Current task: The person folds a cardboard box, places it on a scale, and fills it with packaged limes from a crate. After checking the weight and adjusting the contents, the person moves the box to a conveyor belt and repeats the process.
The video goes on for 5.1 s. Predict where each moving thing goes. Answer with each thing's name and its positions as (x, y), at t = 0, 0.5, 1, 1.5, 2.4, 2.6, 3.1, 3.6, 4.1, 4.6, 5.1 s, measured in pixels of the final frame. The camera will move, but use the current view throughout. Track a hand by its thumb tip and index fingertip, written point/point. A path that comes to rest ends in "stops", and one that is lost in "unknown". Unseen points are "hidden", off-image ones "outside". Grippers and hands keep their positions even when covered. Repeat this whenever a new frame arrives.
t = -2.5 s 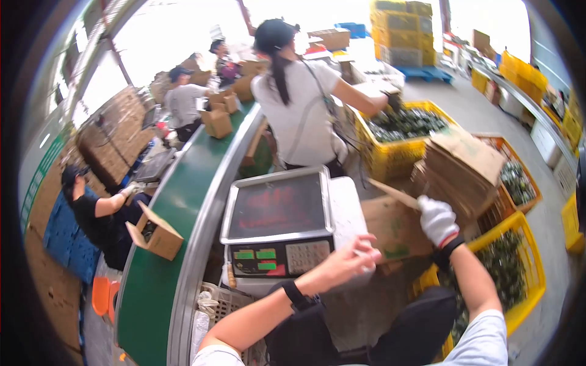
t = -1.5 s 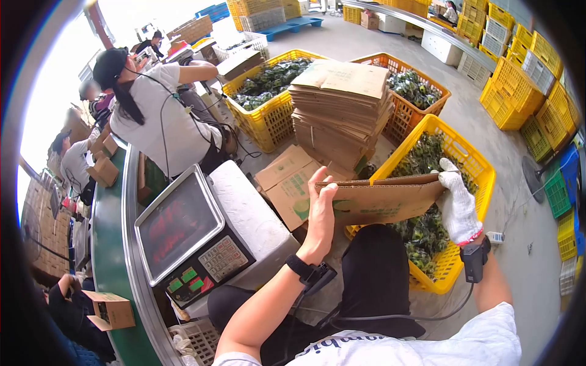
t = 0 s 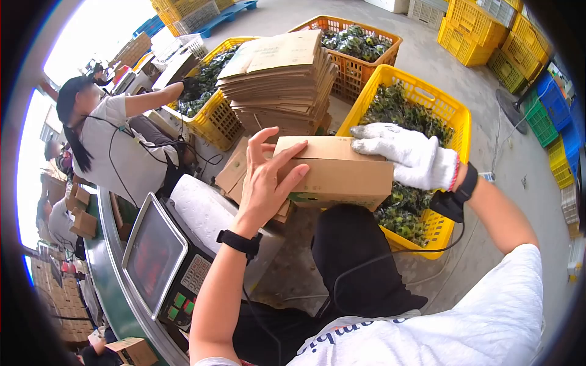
brown cardboard box with green print: (333, 171) (365, 167) (404, 123) (390, 156) (362, 123) (334, 120) (318, 157) (303, 163) (283, 152) (139, 242) (127, 266)
bunch of plastic-wrapped limes: hidden hidden hidden (404, 195) (373, 113) (321, 123) (316, 170) (302, 178) hidden hidden hidden
bunch of plastic-wrapped limes: hidden hidden hidden hidden hidden hidden (387, 211) (374, 209) (341, 113) (95, 236) (93, 256)
left hand: (305, 169)/(296, 137) (347, 185)/(368, 131) (393, 130)/(372, 87) (392, 151)/(373, 127) (311, 130)/(341, 136) (282, 141)/(322, 144) (266, 172)/(289, 170) (255, 184)/(284, 180) (246, 187)/(280, 173) (156, 282)/(162, 249) (148, 290)/(153, 269)
right hand: (381, 164)/(363, 145) (404, 149)/(389, 134) (399, 183)/(407, 184) (417, 190)/(410, 180) (429, 113)/(424, 91) (401, 188)/(411, 172) (382, 214)/(388, 202) (375, 201)/(364, 195) (344, 87)/(328, 90) (105, 239)/(97, 244) (86, 266)/(89, 261)

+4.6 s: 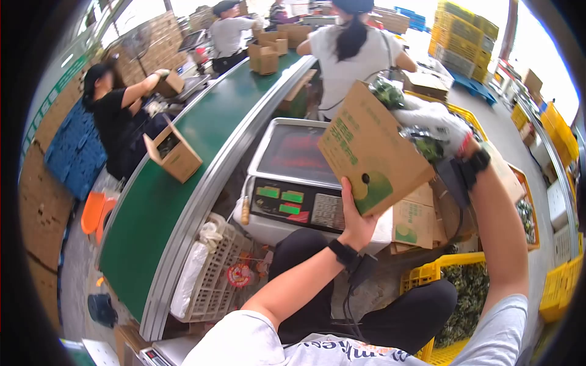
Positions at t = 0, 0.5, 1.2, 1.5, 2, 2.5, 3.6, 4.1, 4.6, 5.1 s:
brown cardboard box with green print: (375, 151) (313, 134) (310, 144) (303, 137) (303, 137) (300, 136) (316, 136) stops
bunch of plastic-wrapped limes: (407, 119) (332, 97) hidden hidden hidden (291, 131) (327, 121) hidden hidden hidden
left hand: (341, 179)/(367, 172) (301, 164)/(313, 160) (366, 173)/(384, 184) (368, 176)/(384, 188) (373, 179)/(388, 190) (365, 174)/(376, 179) (307, 118)/(299, 114) (319, 134)/(327, 133) (331, 105)/(332, 96) (223, 111)/(229, 111)
right hand: (404, 129)/(388, 116) (310, 87)/(308, 88) (323, 131)/(313, 123) (304, 102)/(300, 99) (317, 99)/(317, 89) (318, 152)/(325, 137) (338, 88)/(341, 84) (383, 137)/(385, 135) (422, 156)/(419, 155) (405, 148)/(401, 143)

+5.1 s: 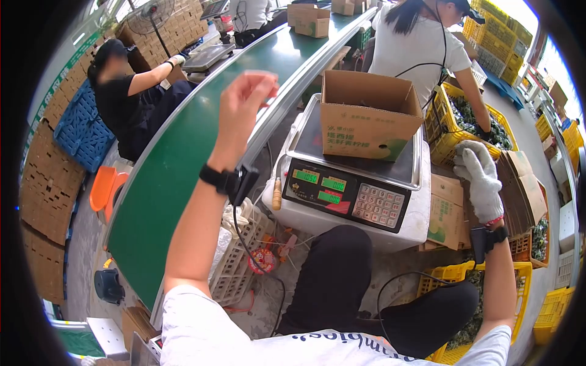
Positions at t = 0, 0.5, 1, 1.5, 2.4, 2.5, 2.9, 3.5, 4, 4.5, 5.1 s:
left hand: (271, 79)/(277, 80) (335, 130)/(318, 94) (349, 133)/(344, 115) (351, 128)/(347, 119) (352, 131)/(346, 119) (352, 132)/(346, 119) (352, 132)/(347, 118) (274, 103)/(282, 110) (316, 98)/(318, 109) (329, 101)/(319, 86) (332, 140)/(330, 125)
right hand: (467, 152)/(461, 145) (407, 133)/(423, 97) (401, 124)/(401, 120) (394, 88)/(400, 114) (360, 109)/(361, 108) (365, 110)/(361, 106) (367, 111)/(364, 110) (466, 130)/(460, 128) (439, 128)/(431, 130) (431, 110)/(427, 104) (386, 107)/(382, 99)

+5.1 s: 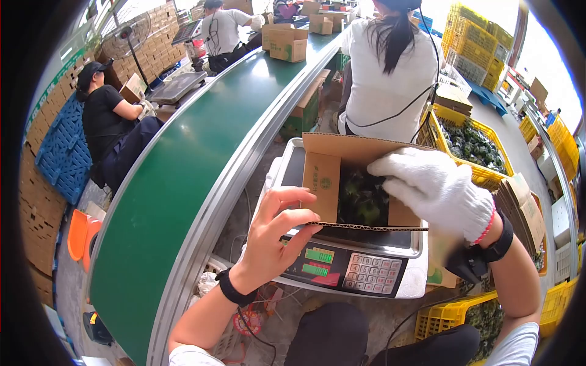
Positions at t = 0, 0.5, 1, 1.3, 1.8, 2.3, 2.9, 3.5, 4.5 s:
bunch of plastic-wrapped limes: (363, 199) (363, 193) (378, 187) (377, 193) hidden hidden hidden hidden hidden
plastic-wrapped lime: hidden (370, 184) (413, 145) (514, 217) (490, 355) hidden hidden hidden hidden
left hand: (316, 228)/(313, 216) (317, 219)/(314, 205) (325, 217)/(319, 191) (316, 223)/(286, 174) (352, 297)/(344, 263) (390, 343)/(398, 326) (387, 337)/(392, 321) stops
right hand: (391, 184)/(384, 170) (369, 169)/(370, 160) (450, 138)/(447, 139) (526, 223)/(536, 202) (487, 355)/(489, 354) (472, 325)/(484, 318) (480, 356)/(485, 348) (473, 336)/(474, 333) (462, 349)/(464, 347)

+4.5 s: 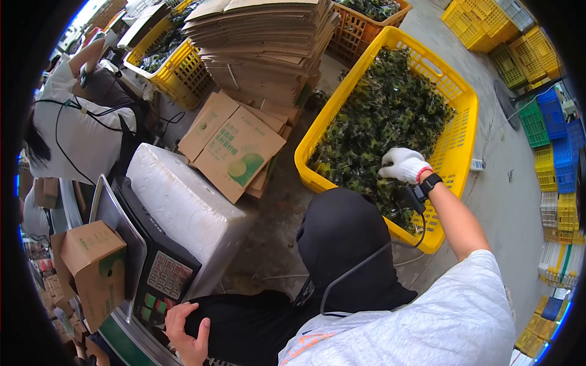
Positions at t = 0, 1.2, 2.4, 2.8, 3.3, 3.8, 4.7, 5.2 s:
brown cardboard box with green print: (92, 271) (92, 271) (92, 271) (92, 271) (92, 271) (88, 272) (92, 241) (93, 341)
bunch of plastic-wrapped limes: hidden hidden hidden hidden hidden (72, 314) (77, 276) hidden
plastic-wrapped lime: hidden (379, 158) (52, 294) (98, 243) (97, 267) (71, 262) hidden hidden
left hand: (209, 320)/(196, 309) (207, 321)/(193, 308) (195, 341)/(184, 331) (202, 340)/(189, 329) (153, 364)/(141, 359) (99, 302)/(91, 296) (78, 296)/(92, 270) (106, 362)/(103, 340)
right hand: (384, 175)/(387, 166) (373, 167)/(379, 156) unknown

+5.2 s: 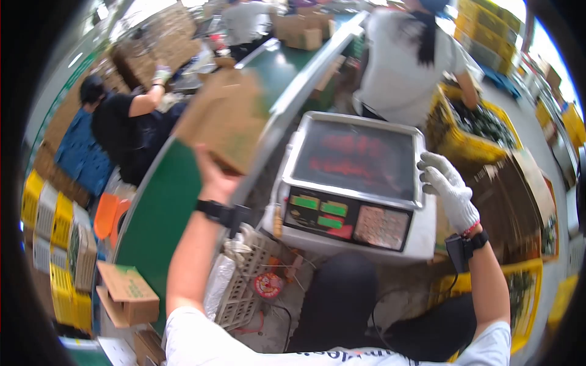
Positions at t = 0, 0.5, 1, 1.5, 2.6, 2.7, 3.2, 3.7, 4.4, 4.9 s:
brown cardboard box with green print: (224, 119) (176, 160) (181, 164) (181, 164) (181, 164) (181, 164) (181, 164) (181, 164) hidden hidden
brown cardboard box with green print: (444, 224) (444, 224) (465, 208) (496, 226) (517, 288) (517, 285) (524, 290) (525, 289) (515, 295) (523, 314)
left hand: (201, 138)/(226, 135) (170, 150)/(182, 168) (358, 193)/(359, 183) (468, 259)/(476, 240) (519, 256)/(513, 249) (524, 239)/(517, 232) (529, 271)/(524, 262) (530, 281)/(532, 259) (500, 298)/(528, 285) (519, 314)/(535, 289)
right hand: (433, 169)/(424, 157) (459, 244)/(470, 245) (485, 220)/(490, 220) (511, 251)/(524, 234) (527, 314)/(542, 290) (519, 318)/(537, 291) (535, 302)/(546, 297) (527, 309)/(526, 306) (522, 314)/(528, 305) (487, 335)/(476, 345)

